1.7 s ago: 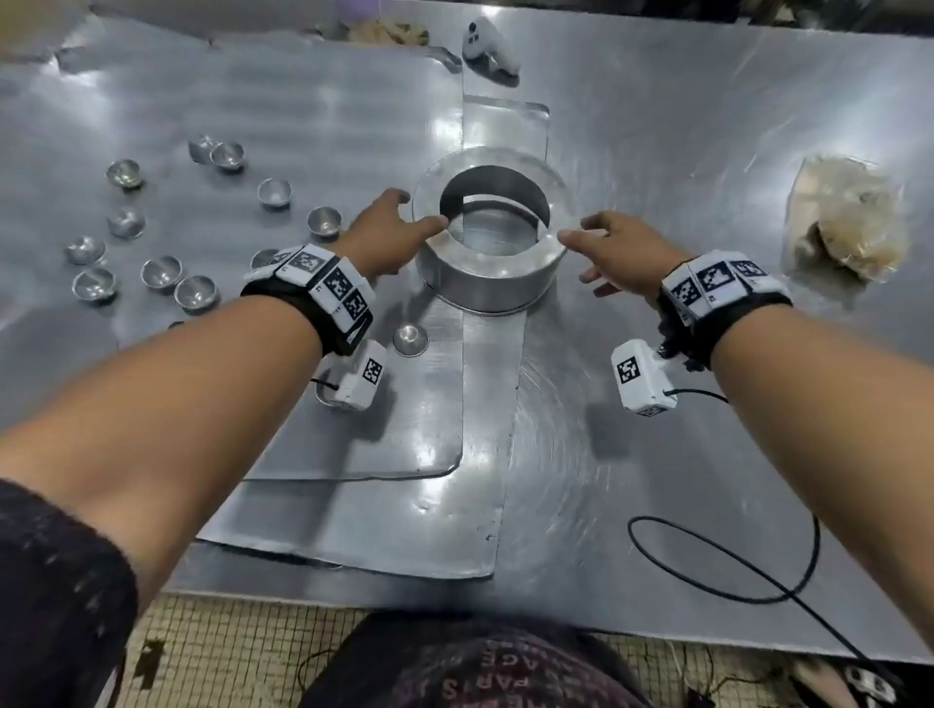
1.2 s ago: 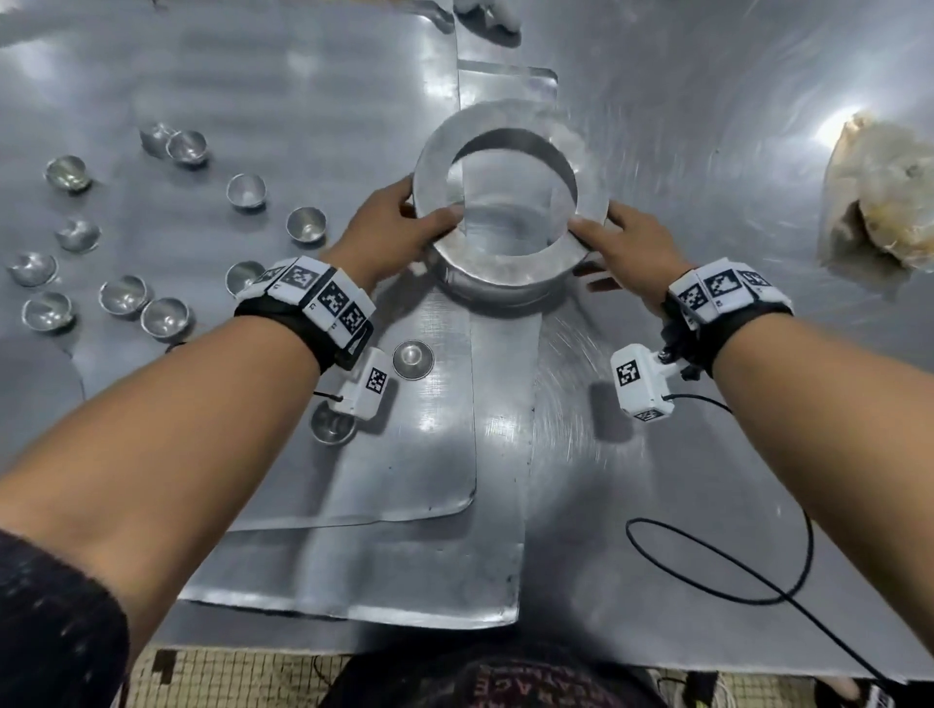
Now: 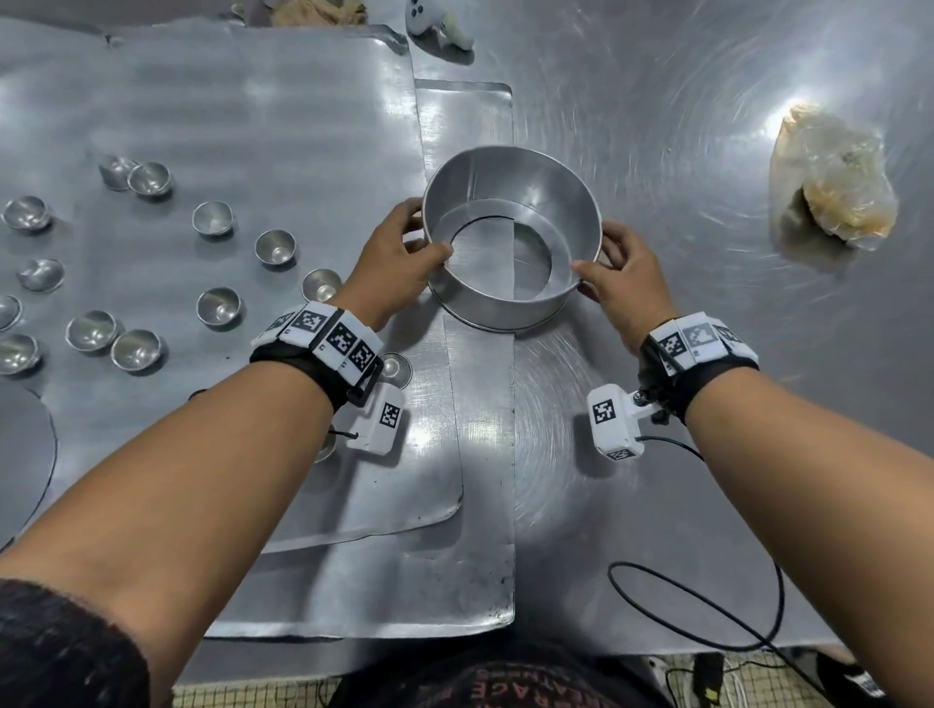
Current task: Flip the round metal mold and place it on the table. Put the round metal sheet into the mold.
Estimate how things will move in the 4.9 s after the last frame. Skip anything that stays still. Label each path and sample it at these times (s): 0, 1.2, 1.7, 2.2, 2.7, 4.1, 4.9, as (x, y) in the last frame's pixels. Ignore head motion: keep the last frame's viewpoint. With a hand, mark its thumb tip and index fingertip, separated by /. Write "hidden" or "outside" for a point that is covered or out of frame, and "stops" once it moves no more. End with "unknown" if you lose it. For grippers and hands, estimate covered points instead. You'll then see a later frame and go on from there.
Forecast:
round metal mold: (512, 236) (629, 275) (617, 286) stops
round metal sheet: (20, 460) (20, 460) (20, 460) (20, 460) (3, 464) outside (77, 377)
left hand: (449, 245)/(435, 203) (588, 287)/(557, 246) (453, 283)/(440, 281) (27, 428)/(20, 422) outside outside outside
right hand: (578, 270)/(589, 234) (709, 305)/(713, 271) (565, 247)/(559, 241) (142, 354)/(158, 351) outside/(40, 397) outside (107, 326)/(112, 318)

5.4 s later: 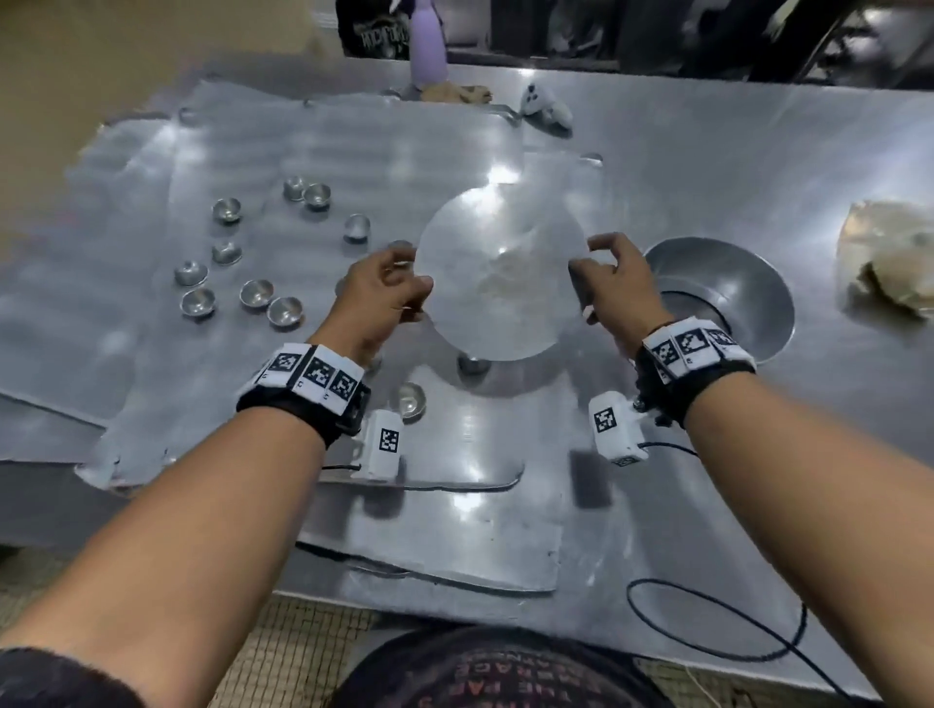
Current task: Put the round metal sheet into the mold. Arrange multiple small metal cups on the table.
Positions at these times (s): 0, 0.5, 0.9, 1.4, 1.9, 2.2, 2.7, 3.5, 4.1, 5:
round metal mold: (718, 299) (718, 299) (718, 299) (683, 318) (682, 318) (685, 317) (721, 318) (736, 324) stops
round metal sheet: (504, 270) (724, 272) (722, 285) (698, 310) (694, 323) (694, 323) (730, 324) (742, 330) (723, 327) (723, 327)
left hand: (428, 285)/(420, 261) (647, 249)/(651, 231) (667, 247)/(667, 233) (661, 271)/(659, 257) (636, 289)/(629, 276) (644, 294)/(634, 275) (689, 307)/(663, 284) (708, 332)/(666, 302) (636, 335)/(622, 329) (420, 426)/(413, 378)
right hand: (575, 265)/(580, 253) (806, 273)/(808, 275) (797, 288)/(804, 286) (782, 303)/(774, 289) (782, 305)/(776, 292) (783, 307)/(776, 303) (828, 312)/(823, 309) (816, 352)/(826, 337) (748, 325)/(745, 319) (478, 387)/(478, 347)

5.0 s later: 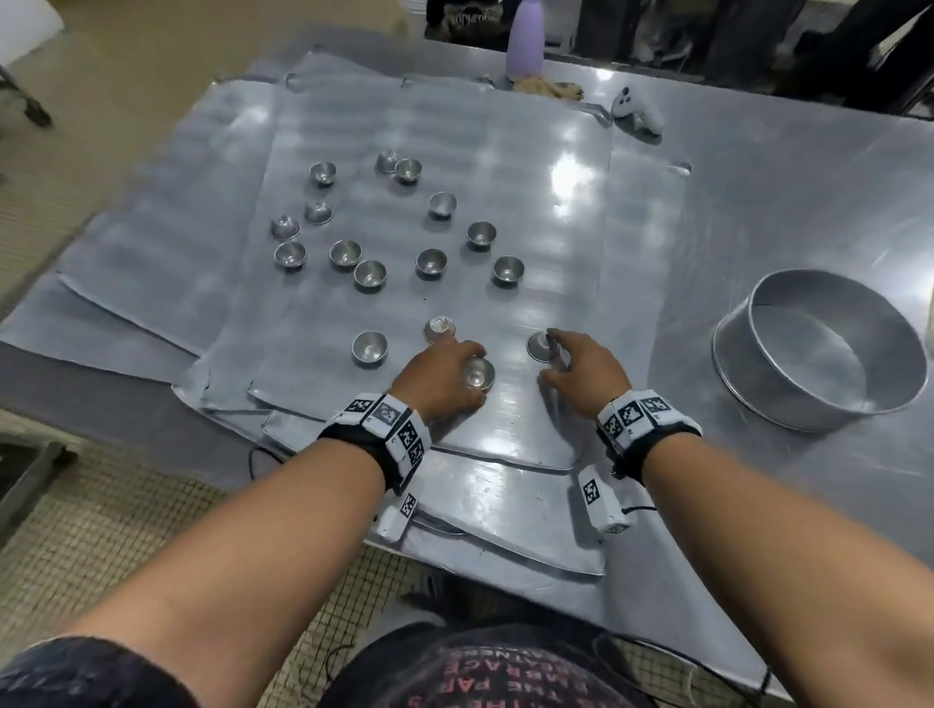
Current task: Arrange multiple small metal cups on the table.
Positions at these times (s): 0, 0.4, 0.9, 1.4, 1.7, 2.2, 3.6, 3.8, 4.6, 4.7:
small metal cup: (477, 375) (477, 367) (475, 363) (480, 362) (540, 367) (709, 397) (824, 361) (831, 362) (844, 364) (843, 364)
small metal cup: (541, 346) (542, 352) (542, 359) (548, 369) (609, 379) (768, 431) (843, 380) (849, 380) (853, 378) (859, 377)
left hand: (486, 399)/(483, 353) (486, 388)/(485, 351) (484, 387)/(484, 350) (489, 386)/(487, 350) (544, 394)/(551, 357) (714, 415)/(720, 383) (840, 383)/(821, 361) (854, 387)/(827, 361) (860, 389)/(839, 356) (847, 387)/(828, 349)
right hand: (546, 372)/(550, 334) (539, 360)/(543, 342) (527, 372)/(537, 348) (528, 381)/(547, 343) (587, 390)/(608, 363) (750, 441)/(771, 413) (848, 390)/(863, 368) (861, 390)/(871, 366) (873, 389)/(899, 358) (888, 384)/(907, 363)

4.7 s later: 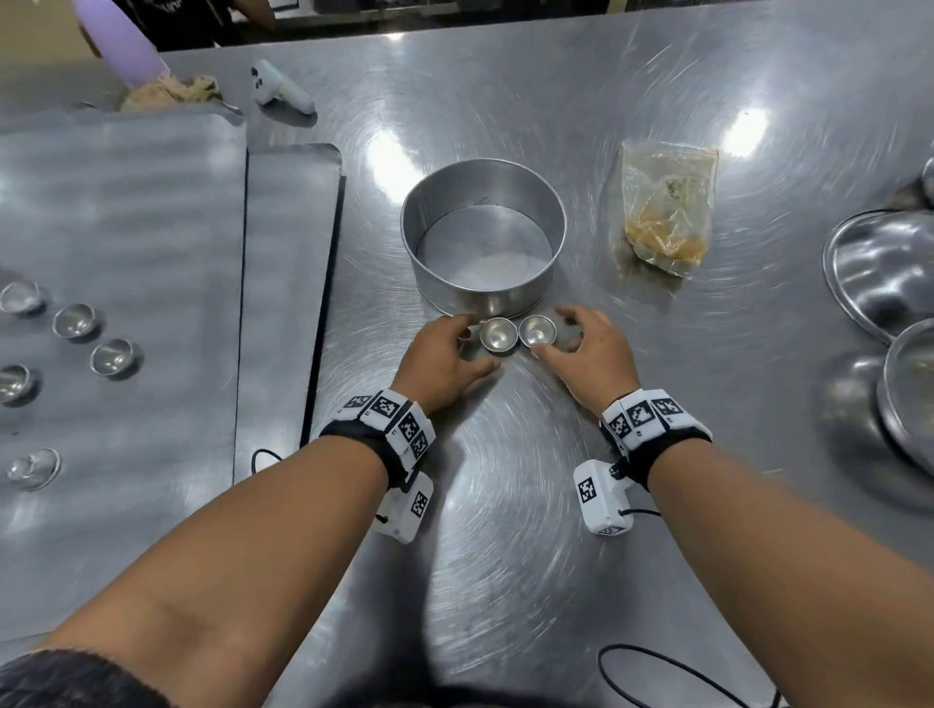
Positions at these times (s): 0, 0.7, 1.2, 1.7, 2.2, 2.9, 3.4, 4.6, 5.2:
small metal cup: outside outside outside outside outside (13, 502) (264, 405) (397, 363) (412, 352)
small metal cup: (34, 467) (34, 467) (32, 469) (44, 465) (43, 471) (102, 468) (350, 394) (446, 362) (454, 351)
left hand: (498, 361)/(483, 323) (100, 446)/(102, 452) outside outside outside (34, 516)/(29, 475) (279, 428)/(279, 381) (412, 390)/(392, 343) (420, 369)/(407, 336)
right hand: (535, 344)/(555, 310) (177, 412)/(196, 399) (20, 511)/(26, 452) (20, 482)/(17, 446) (15, 508)/(20, 472) (66, 499)/(85, 443) (324, 426)/(339, 377) (431, 377)/(453, 336) (445, 360)/(454, 338)

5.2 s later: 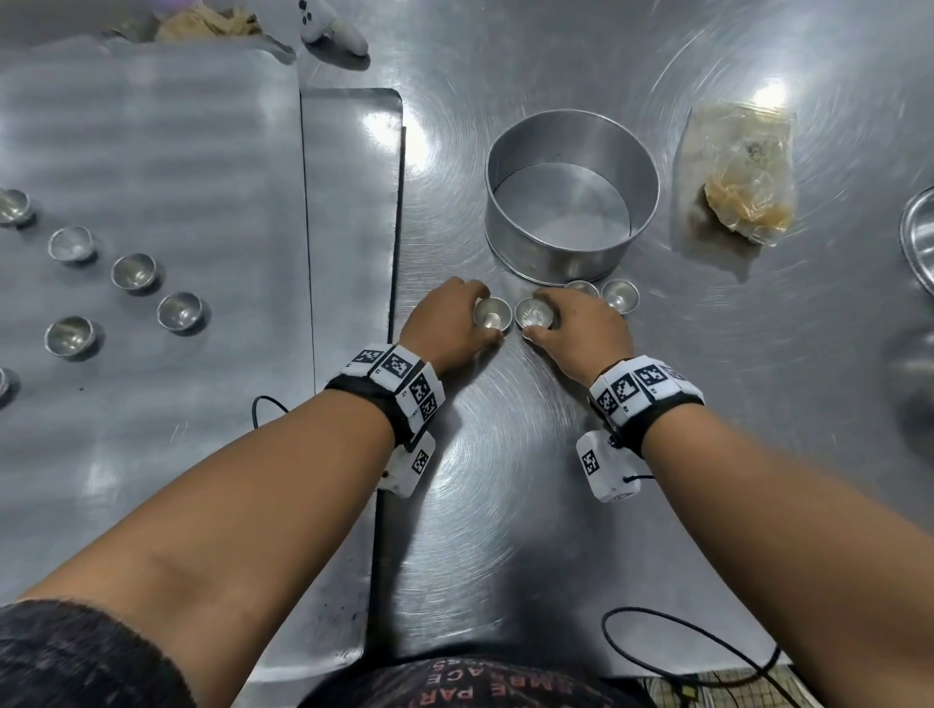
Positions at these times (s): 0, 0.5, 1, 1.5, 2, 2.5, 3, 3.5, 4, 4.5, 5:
small metal cup: (70, 336) (70, 336) (70, 336) (70, 336) (70, 336) (70, 336) (70, 336) (74, 335) (103, 341) (223, 339) (456, 344)
small metal cup: (180, 311) (180, 311) (180, 311) (180, 311) (180, 311) (180, 311) (180, 311) (181, 311) (194, 321) (310, 330) (539, 346)
left hand: (502, 332)/(484, 298) (508, 331)/(486, 286) (510, 324)/(490, 297) (513, 320)/(495, 287) (514, 318)/(497, 285) (471, 309)/(451, 279) (183, 356)/(163, 330) (93, 356)/(51, 312) (110, 354)/(89, 337) (234, 355)/(213, 331) (474, 366)/(456, 328)
right hand: (530, 324)/(535, 300) (531, 315)/(554, 284) (531, 316)/(547, 299) (535, 308)/(545, 292) (537, 305)/(547, 289) (512, 299)/(522, 285) (255, 336)/(273, 313) (169, 339)/(179, 282) (169, 337)/(184, 307) (277, 346)/(307, 336) (521, 357)/(548, 359)

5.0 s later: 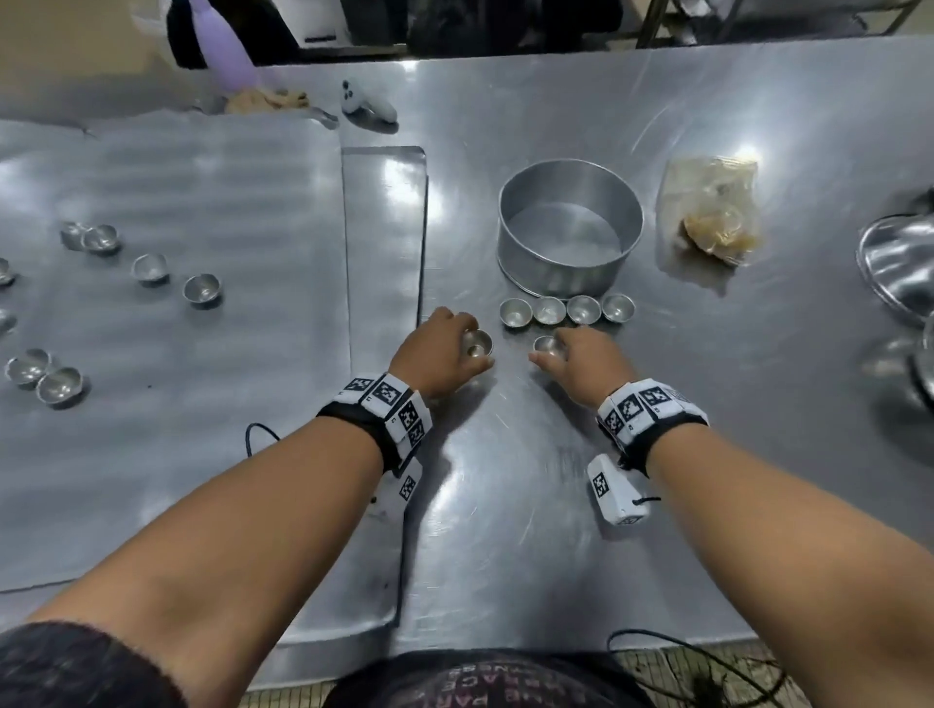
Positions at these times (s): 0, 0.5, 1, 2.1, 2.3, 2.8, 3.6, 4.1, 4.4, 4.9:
small metal cup: (476, 345) (587, 359) (607, 343) (612, 335) (611, 336) hidden hidden hidden hidden (541, 345)
small metal cup: (547, 347) (639, 359) (643, 346) (641, 334) (644, 334) hidden hidden hidden hidden (569, 344)
small metal cup: (60, 385) (60, 385) (60, 385) (60, 385) (60, 385) (60, 385) (60, 385) (66, 381) (76, 377) (241, 340)
small metal cup: (201, 289) (201, 289) (201, 289) (201, 289) (201, 289) (201, 289) (201, 289) (202, 289) (210, 301) (332, 323)
left hand: (492, 361)/(475, 332) (591, 380)/(586, 348) (613, 357)/(593, 339) (609, 347)/(595, 336) (605, 350)/(594, 336) (513, 331)/(498, 319) (85, 398)/(54, 381) (90, 384)/(53, 370) (95, 379)/(62, 359) (259, 350)/(242, 325)
right hand: (532, 353)/(555, 358) (622, 371)/(632, 349) (623, 364)/(637, 331) (626, 354)/(630, 329) (626, 356)/(633, 326) (560, 304)/(562, 294) (178, 342)/(193, 313) (189, 314)/(199, 268) (197, 316)/(204, 280) (316, 341)/(325, 322)

